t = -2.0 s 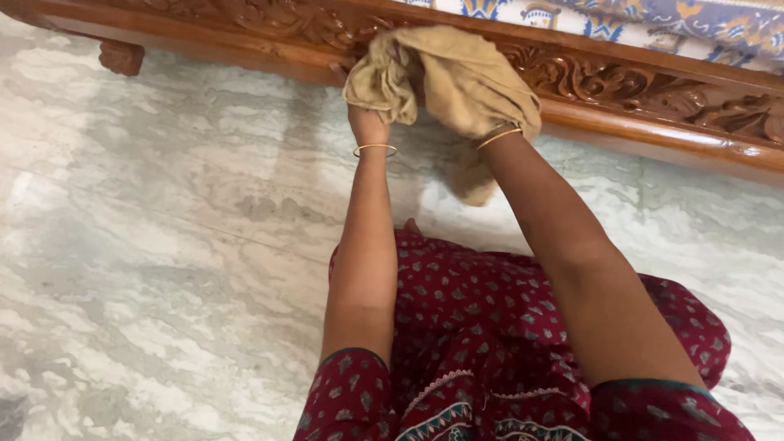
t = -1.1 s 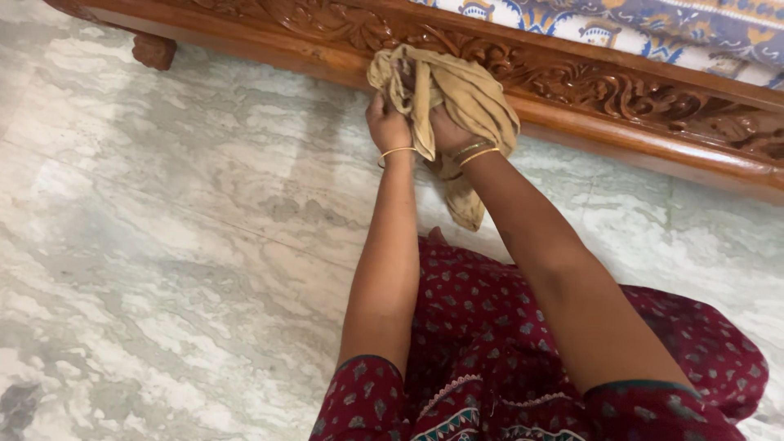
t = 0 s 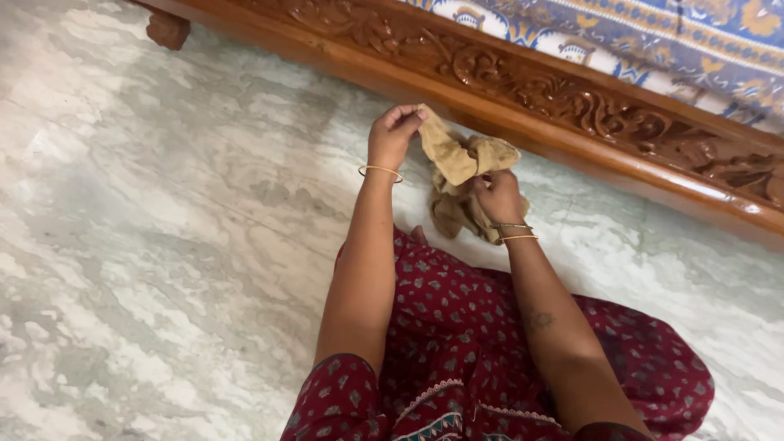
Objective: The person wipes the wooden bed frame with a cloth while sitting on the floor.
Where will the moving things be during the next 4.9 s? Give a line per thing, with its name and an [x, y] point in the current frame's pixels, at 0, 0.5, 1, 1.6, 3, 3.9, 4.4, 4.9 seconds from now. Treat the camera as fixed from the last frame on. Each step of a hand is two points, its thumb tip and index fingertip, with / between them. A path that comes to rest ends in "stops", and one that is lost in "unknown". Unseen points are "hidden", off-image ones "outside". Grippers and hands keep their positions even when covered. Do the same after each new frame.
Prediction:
tan cleaning cloth: [468, 179] [461, 197] [471, 200] stops
left hand: [421, 114]/[423, 111] [464, 147]/[465, 122] [484, 164]/[491, 128] [479, 142]/[482, 140] [432, 106]/[433, 101] [424, 99]/[431, 84] [427, 100]/[431, 91] [419, 92]/[418, 103]
right hand: [477, 177]/[477, 169] [457, 175]/[492, 124] [500, 152]/[493, 154] [478, 160]/[486, 144] [434, 118]/[440, 105] [439, 102]/[436, 103] [435, 106]/[436, 103] [425, 112]/[433, 102]

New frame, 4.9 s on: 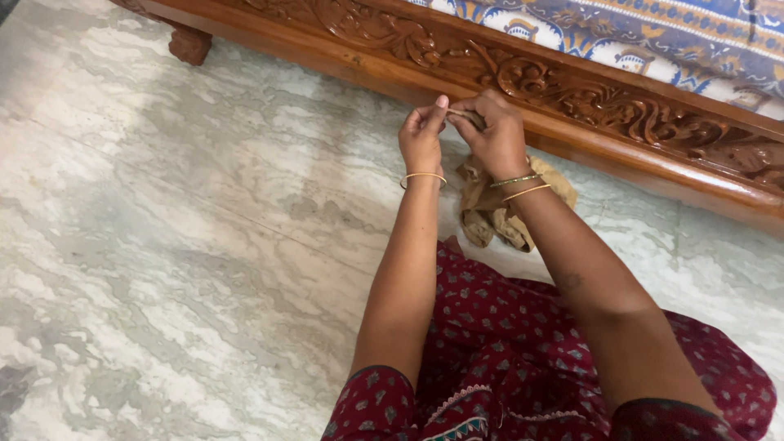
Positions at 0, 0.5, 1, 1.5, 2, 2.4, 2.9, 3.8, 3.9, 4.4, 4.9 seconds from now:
tan cleaning cloth: [495, 206] [486, 190] [478, 178] [470, 180] [472, 183] [475, 183] [478, 189] [475, 187] [474, 187] [472, 198] [472, 189]
left hand: [442, 100]/[440, 110] [429, 79]/[433, 88] [376, 105]/[406, 75] [375, 107]/[405, 78] [378, 111]/[406, 83] [376, 113]/[407, 83] [469, 108]/[472, 93] [455, 105]/[458, 98] [452, 105]/[456, 100] [439, 102]/[434, 121] [382, 115]/[398, 92]
right hand: [452, 120]/[459, 109] [446, 88]/[448, 76] [453, 67]/[456, 60] [441, 72]/[444, 70] [445, 77]/[449, 67] [476, 99]/[472, 102] [479, 105]/[474, 106] [469, 105]/[467, 103] [466, 109]/[463, 106] [449, 120]/[454, 111] [451, 79]/[457, 82]

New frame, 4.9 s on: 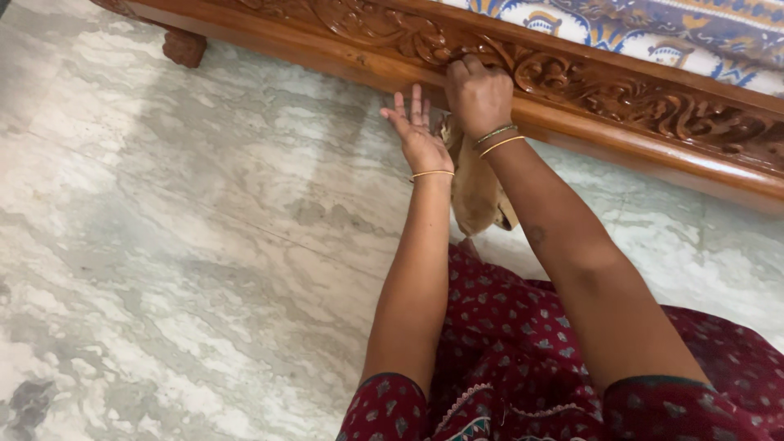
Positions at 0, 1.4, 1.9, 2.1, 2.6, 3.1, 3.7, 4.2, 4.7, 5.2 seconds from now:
tan cleaning cloth: [477, 186] [468, 187] [469, 189] [468, 189] [466, 190] [458, 182] [467, 184] [469, 178] [492, 188] [512, 188]
left hand: [381, 115]/[396, 90] [441, 99]/[440, 95] [434, 98]/[432, 112] [430, 97]/[429, 112] [422, 95]/[424, 102] [372, 114]/[391, 100] [366, 119]/[388, 100] [427, 99]/[430, 82] [490, 114]/[479, 130] [510, 122]/[507, 133]
right hand: [450, 75]/[456, 77] [453, 103]/[450, 104] [449, 122]/[451, 109] [448, 123]/[449, 108] [443, 111]/[447, 104] [418, 73]/[420, 70] [398, 84]/[395, 80] [459, 92]/[455, 95] [497, 131]/[500, 123] [543, 125]/[549, 125]

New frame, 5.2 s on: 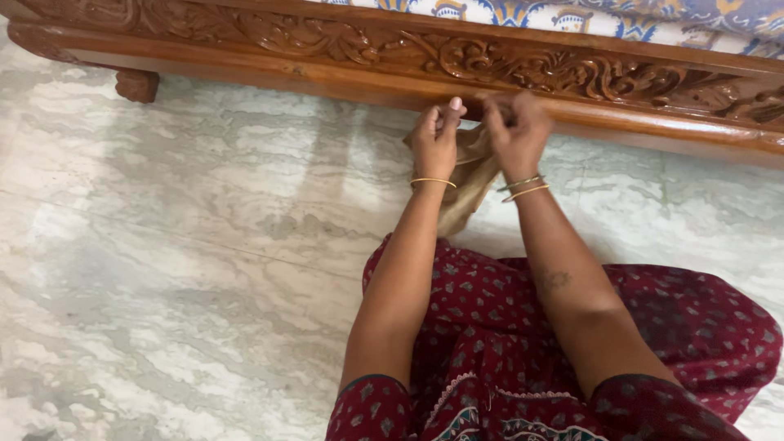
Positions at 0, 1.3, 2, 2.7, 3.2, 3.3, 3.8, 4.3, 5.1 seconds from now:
left hand: [457, 104]/[458, 114] [438, 102]/[443, 108] [439, 98]/[444, 106] [439, 101]/[440, 113] [449, 104]/[450, 111] [446, 103]/[449, 109] [435, 103]/[437, 108] [442, 105]/[444, 110] [442, 103]/[444, 107]
right hand: [488, 102]/[494, 102] [470, 102]/[468, 97] [497, 72]/[500, 77] [501, 95]/[504, 91] [489, 87]/[490, 88] [484, 87]/[486, 85] [497, 76]/[501, 83] [493, 84]/[494, 75] [513, 72]/[518, 84]

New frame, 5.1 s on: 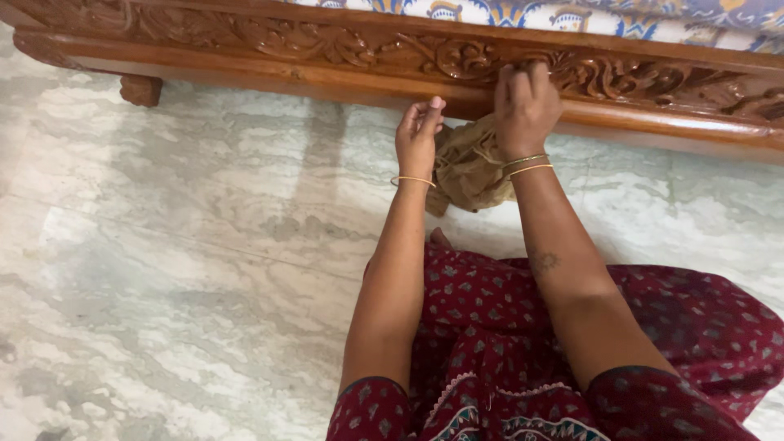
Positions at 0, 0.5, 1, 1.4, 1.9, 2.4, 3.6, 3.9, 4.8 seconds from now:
tan cleaning cloth: [470, 167] [460, 169] [462, 168] [462, 173] [464, 174] [478, 167] [543, 179] [541, 182] [523, 177]
left hand: [437, 103]/[439, 107] [429, 100]/[434, 104] [446, 106]/[450, 94] [449, 109]/[448, 107] [447, 105]/[441, 118] [414, 96]/[427, 94] [422, 103]/[431, 106] [440, 109]/[442, 112] [456, 121]/[451, 120]
right hand: [507, 70]/[512, 82] [472, 101]/[473, 101] [478, 110]/[477, 111] [462, 122]/[463, 118] [456, 126]/[460, 116] [497, 75]/[505, 72] [654, 100]/[661, 97] [607, 97]/[617, 101] [549, 107]/[549, 104]

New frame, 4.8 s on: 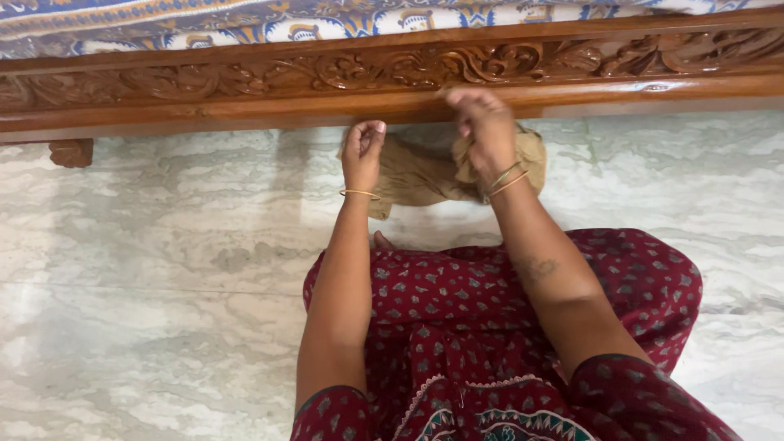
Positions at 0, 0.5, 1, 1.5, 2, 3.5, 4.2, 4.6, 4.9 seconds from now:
tan cleaning cloth: [451, 169] [457, 174] [455, 172] [451, 175] [451, 178] [425, 163] [398, 89] [472, 118] [487, 116]
left hand: [380, 127]/[378, 127] [389, 129]/[386, 127] [398, 133]/[391, 127] [398, 130]/[391, 125] [396, 133]/[391, 125] [356, 124]/[354, 123] [355, 121]/[348, 112] [364, 122]/[355, 109] [358, 119]/[337, 104]
right hand: [459, 100]/[458, 97] [488, 72]/[501, 77] [488, 69]/[489, 67] [490, 71]/[493, 70] [488, 73]/[487, 73] [482, 150]/[487, 144] [395, 114]/[387, 84] [502, 136]/[492, 129] [490, 128]/[468, 118]

